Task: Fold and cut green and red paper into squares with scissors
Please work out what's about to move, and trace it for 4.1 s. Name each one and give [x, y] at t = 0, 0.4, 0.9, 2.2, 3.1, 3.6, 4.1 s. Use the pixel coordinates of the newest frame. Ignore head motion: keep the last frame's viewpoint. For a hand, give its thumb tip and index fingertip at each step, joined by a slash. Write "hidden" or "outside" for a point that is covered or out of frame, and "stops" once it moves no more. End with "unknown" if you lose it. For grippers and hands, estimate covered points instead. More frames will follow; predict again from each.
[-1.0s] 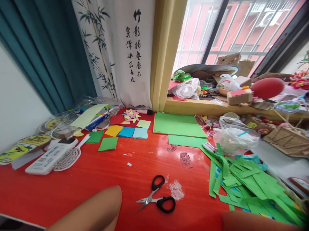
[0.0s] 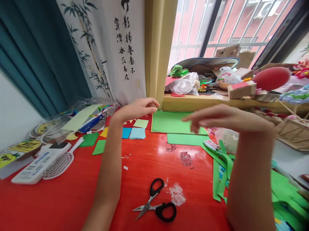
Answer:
left hand: [153, 111]/[155, 112] [155, 133]/[158, 124] [153, 132]/[158, 127] [149, 129]/[154, 128] [151, 132]/[155, 126] [158, 120]/[157, 123] [158, 123]/[158, 122]
right hand: [193, 120]/[184, 116] [164, 132]/[163, 123] [165, 132]/[164, 127] [167, 132]/[165, 127] [169, 130]/[165, 126] [170, 124]/[168, 126] [173, 120]/[172, 123]

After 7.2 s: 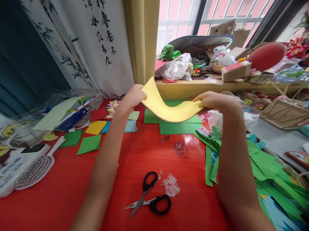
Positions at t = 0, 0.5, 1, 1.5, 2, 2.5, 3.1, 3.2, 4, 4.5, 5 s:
stack of pink and assorted colored paper: [171, 121] [171, 121] hidden hidden hidden [150, 117] [152, 111] [152, 111] [153, 114] stops
left hand: [146, 99]/[149, 95] [153, 114]/[154, 109] [153, 110]/[153, 111] [151, 111]/[152, 111] [150, 108]/[152, 110] [147, 105]/[153, 109] [147, 105]/[152, 110] [148, 106]/[152, 110] [149, 106]/[153, 108] [148, 115]/[151, 110] unknown
right hand: [202, 108]/[190, 105] [190, 109]/[190, 109] unknown

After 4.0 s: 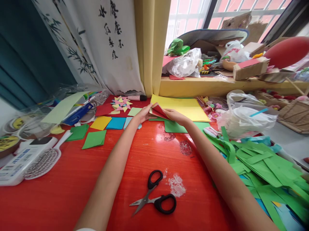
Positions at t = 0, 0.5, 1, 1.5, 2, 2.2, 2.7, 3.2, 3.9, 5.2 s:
left hand: [154, 103]/[159, 105] [153, 112]/[157, 108] unknown
right hand: [162, 109]/[157, 111] [163, 107]/[159, 110] [162, 108]/[159, 112] [162, 109]/[158, 112] [161, 112]/[157, 114] [160, 113]/[157, 115] [160, 110]/[156, 113] [162, 116]/[159, 116] [161, 116]/[159, 113] [155, 117]/[156, 112]

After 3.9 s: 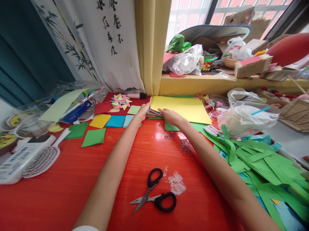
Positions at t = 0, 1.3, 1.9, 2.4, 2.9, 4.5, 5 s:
large yellow paper sheets: [180, 109] [179, 109] [172, 99] [163, 74] [190, 76] [177, 108] [176, 107]
stack of pink and assorted colored paper: [155, 113] hidden [170, 104] [148, 92] hidden hidden [156, 114]
left hand: [153, 102]/[156, 103] [156, 105]/[156, 106] [154, 99]/[157, 91] [129, 67]/[123, 35] [146, 91]/[149, 80] [157, 104]/[157, 105] [155, 104]/[153, 103]
right hand: [161, 114]/[159, 112] [155, 115]/[156, 110] [178, 97]/[178, 102] [193, 87]/[189, 85] [214, 86]/[216, 79] [184, 106]/[193, 92] [165, 118]/[164, 110]

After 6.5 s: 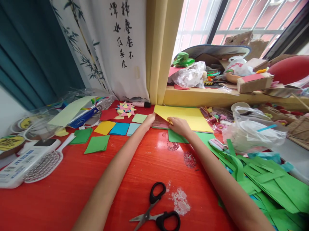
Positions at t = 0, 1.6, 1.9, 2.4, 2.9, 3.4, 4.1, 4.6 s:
large yellow paper sheets: [182, 117] [146, 169] [93, 195] [143, 194] [143, 223] [143, 229] stops
black-handled scissors: [153, 214] [153, 214] [155, 211] [206, 172] [220, 192] stops
left hand: [159, 113]/[161, 115] [121, 141]/[136, 116] [47, 202]/[68, 165] [115, 201]/[122, 178] outside outside outside outside

